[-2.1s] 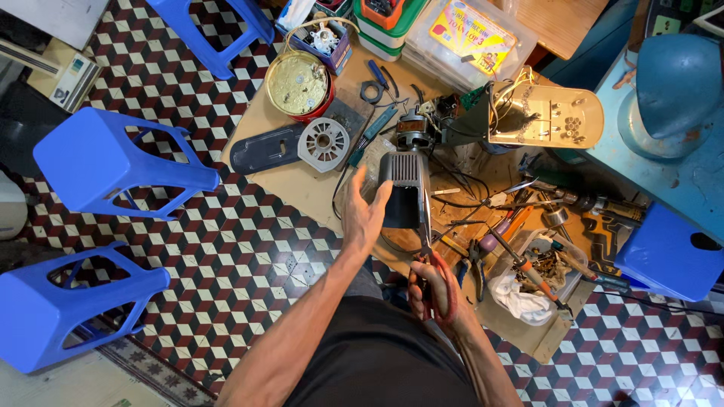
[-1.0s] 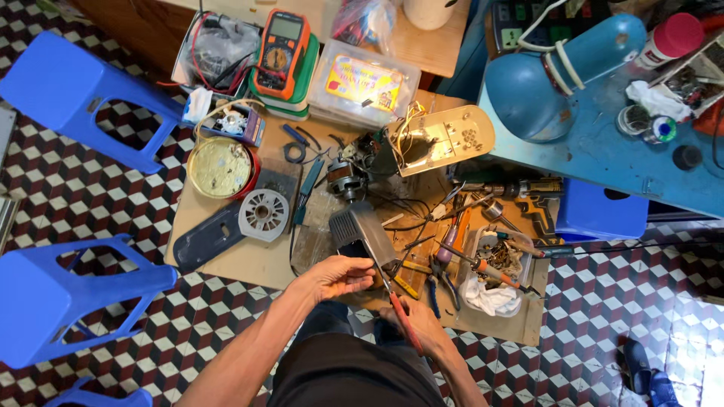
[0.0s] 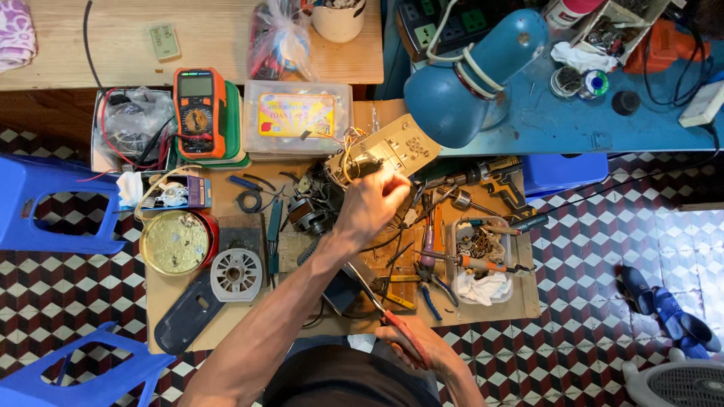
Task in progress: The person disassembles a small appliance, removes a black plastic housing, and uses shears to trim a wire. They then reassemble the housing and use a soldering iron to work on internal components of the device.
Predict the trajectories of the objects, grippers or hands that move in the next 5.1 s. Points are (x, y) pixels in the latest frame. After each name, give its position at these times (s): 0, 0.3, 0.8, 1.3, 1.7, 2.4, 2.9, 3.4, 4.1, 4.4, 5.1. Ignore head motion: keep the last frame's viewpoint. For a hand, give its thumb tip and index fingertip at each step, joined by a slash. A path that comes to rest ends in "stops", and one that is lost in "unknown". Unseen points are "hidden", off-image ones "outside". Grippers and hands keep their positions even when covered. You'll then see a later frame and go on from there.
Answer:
dark gray vented plastic housing: (337, 283) (361, 279) (374, 288) (333, 273) (309, 271) (312, 285) (314, 284) (318, 280) (316, 284) (316, 285) (311, 283)
red-handled shears: (388, 318) (401, 313) (406, 311) (384, 311) (352, 321) (347, 322) (352, 320) (353, 325) (348, 319) stops
left hand: (402, 190)/(402, 188) (449, 132)/(445, 133) (488, 129)/(484, 131) (320, 293)/(287, 278) (307, 298)/(275, 269) (310, 315)/(279, 278) (313, 311)/(280, 276) (318, 315)/(292, 283) (320, 322)/(287, 289) (317, 321)/(287, 286) (308, 315)/(281, 278)
right hand: (378, 329)/(388, 338) (392, 325)/(406, 334) (404, 321)/(412, 334) (373, 321)/(382, 335) (338, 328)/(344, 340) (335, 324)/(338, 345) (341, 324)/(345, 345) (340, 334)/(346, 346) (335, 327)/(340, 344) (342, 329)/(347, 342) (342, 329)/(347, 342)

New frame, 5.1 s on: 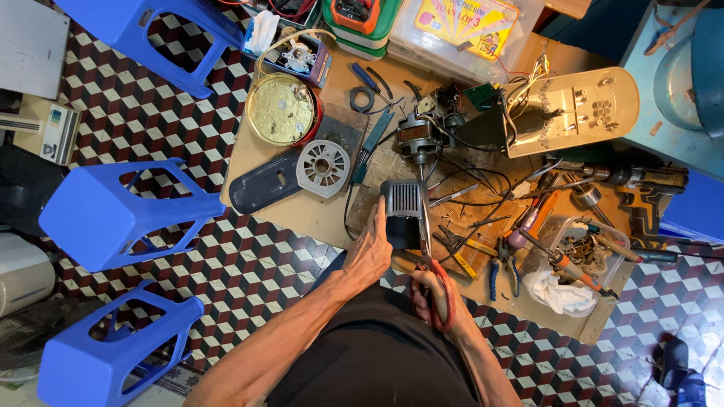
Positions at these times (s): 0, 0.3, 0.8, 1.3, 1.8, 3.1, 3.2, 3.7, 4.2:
dark gray vented plastic housing: (404, 213) (403, 215) (401, 214) (401, 208) (415, 236) (443, 239) (445, 237) (417, 218) (423, 215)
red-handled shears: (431, 266) (430, 263) (427, 261) (431, 265) (446, 278) (469, 271) (473, 266) (460, 262) (455, 304)
left hand: (386, 241)/(378, 195) (381, 244)/(378, 199) (380, 244)/(376, 196) (414, 240)/(422, 222) (429, 223)/(434, 215) (627, 147)/(620, 142) (507, 158)/(508, 144) (408, 200)/(391, 187) (420, 189)/(406, 189)
right hand: (418, 271)/(416, 285) (417, 264)/(415, 284) (417, 268)/(415, 283) (416, 263)/(418, 281) (436, 277)/(426, 297) (459, 276)/(454, 291) (462, 273)/(456, 291) (442, 263)/(440, 275) (438, 306)/(450, 306)

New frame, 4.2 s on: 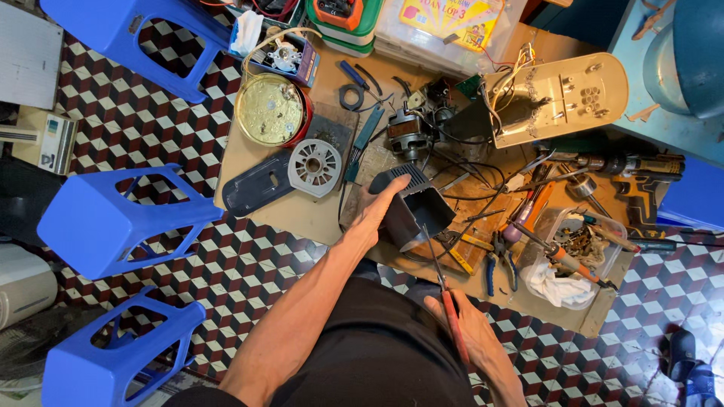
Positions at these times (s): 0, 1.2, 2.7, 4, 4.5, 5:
dark gray vented plastic housing: (412, 207) (428, 199) (430, 217) (433, 229) (432, 232) (425, 216)
red-handled shears: (447, 296) (463, 300) (447, 307) (441, 311) (437, 309) (434, 291)
left hand: (406, 181)/(395, 183) (410, 215)/(412, 188) (425, 235)/(411, 202) (419, 240)/(423, 225) (418, 245)/(417, 221) (412, 226)/(414, 210)
right hand: (429, 298)/(443, 298) (443, 299)/(454, 308) (428, 309)/(433, 324) (426, 316)/(431, 320) (419, 307)/(422, 316) (415, 288)/(419, 302)

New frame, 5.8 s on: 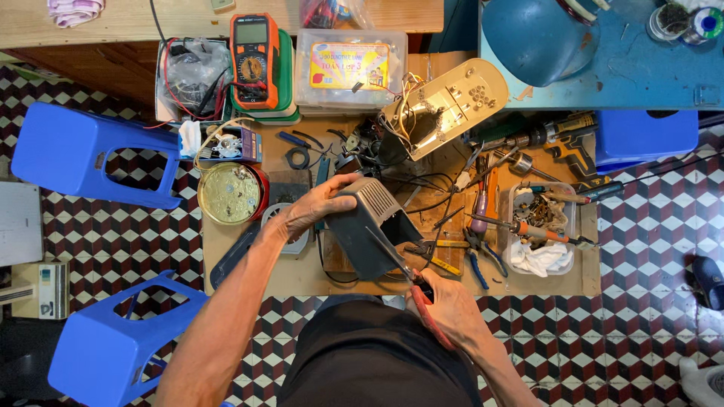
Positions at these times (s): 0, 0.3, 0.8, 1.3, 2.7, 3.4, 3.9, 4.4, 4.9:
dark gray vented plastic housing: (371, 228) (374, 246) (373, 250) (378, 252) (384, 266) (381, 263) (381, 265) (389, 269) (387, 271)
red-handled shears: (416, 287) (423, 289) (397, 294) (410, 311) (416, 328) (392, 317) (394, 325) (404, 325) (401, 338)
left hand: (354, 204)/(357, 176) (362, 228)/(363, 204) (370, 232)/(380, 208) (367, 222)/(372, 202) (363, 239)/(375, 212) (374, 221)/(384, 214) (368, 225)/(383, 215) (377, 228)/(389, 221) (375, 232)/(386, 219)
right hand: (410, 290)/(416, 282) (398, 305)/(414, 303) (401, 314)/(405, 301) (405, 317)/(417, 312) (411, 327)/(417, 325) (406, 310)/(411, 313) (414, 323)/(414, 313) (408, 322)/(413, 319) (417, 326)/(414, 316)

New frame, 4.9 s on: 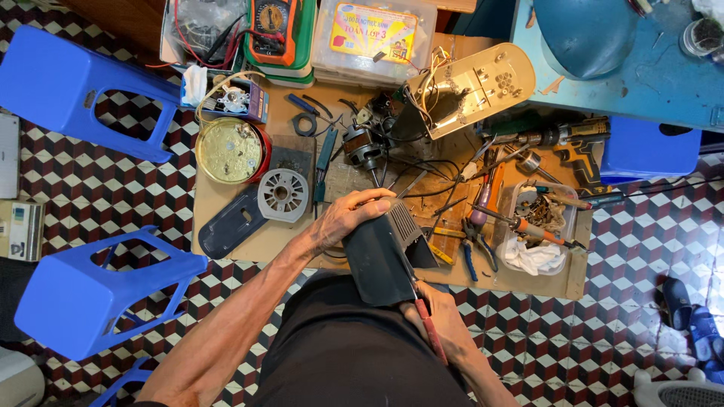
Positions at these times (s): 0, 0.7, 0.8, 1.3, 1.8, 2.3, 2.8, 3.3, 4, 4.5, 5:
dark gray vented plastic housing: (387, 249) (387, 245) (387, 246) (385, 242) (374, 220) (356, 208) (350, 201) (366, 206) (369, 196) (371, 189) (366, 171)
red-handled shears: (421, 304) (435, 296) (437, 295) (430, 296) (428, 285) (407, 247) (393, 211) stops
left hand: (381, 206)/(391, 197) (381, 222)/(388, 198) (385, 221)/(388, 192) (384, 219)/(385, 183) (366, 196)/(367, 168) (347, 192)/(343, 155) (336, 198)/(328, 149) (361, 213)/(353, 153) (373, 220)/(363, 151) (383, 216)/(353, 153) (384, 198)/(342, 141)
right hand: (407, 306)/(405, 296) (414, 294)/(419, 308) (412, 295)/(417, 306) (410, 295)/(415, 302) (412, 293)/(418, 292) (401, 232)/(425, 221) (415, 214)/(413, 213) (399, 228)/(399, 229) (404, 228)/(409, 244) (405, 204)/(400, 211) (393, 192)/(390, 200)

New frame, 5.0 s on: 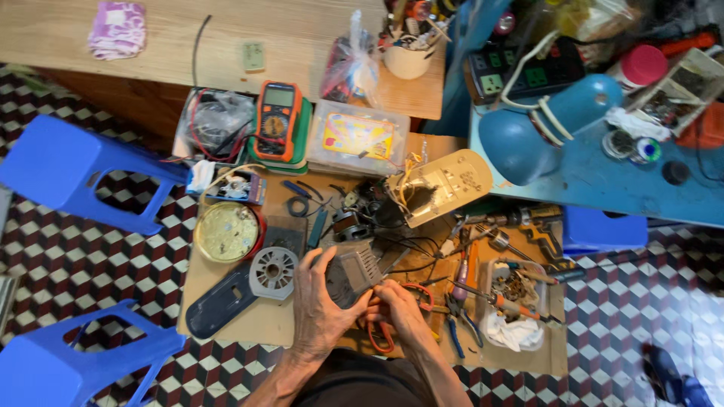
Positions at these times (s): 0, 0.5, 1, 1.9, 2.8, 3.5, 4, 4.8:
dark gray vented plastic housing: (353, 272) (311, 246) (177, 303) (279, 189) (287, 191) (282, 181) stops
left hand: (368, 296)/(332, 248) (315, 260)/(269, 227) (164, 299)/(98, 311) (274, 205)/(231, 169) (306, 202)/(293, 153) (392, 207)/(408, 209) (336, 171)/(370, 152) (378, 186)/(371, 175)
right hand: (378, 285)/(375, 292) (320, 312)/(333, 309) (396, 281)/(401, 288) (375, 297)/(374, 295) (539, 178)/(536, 179) (529, 230)/(517, 231) (361, 202)/(371, 165) outside

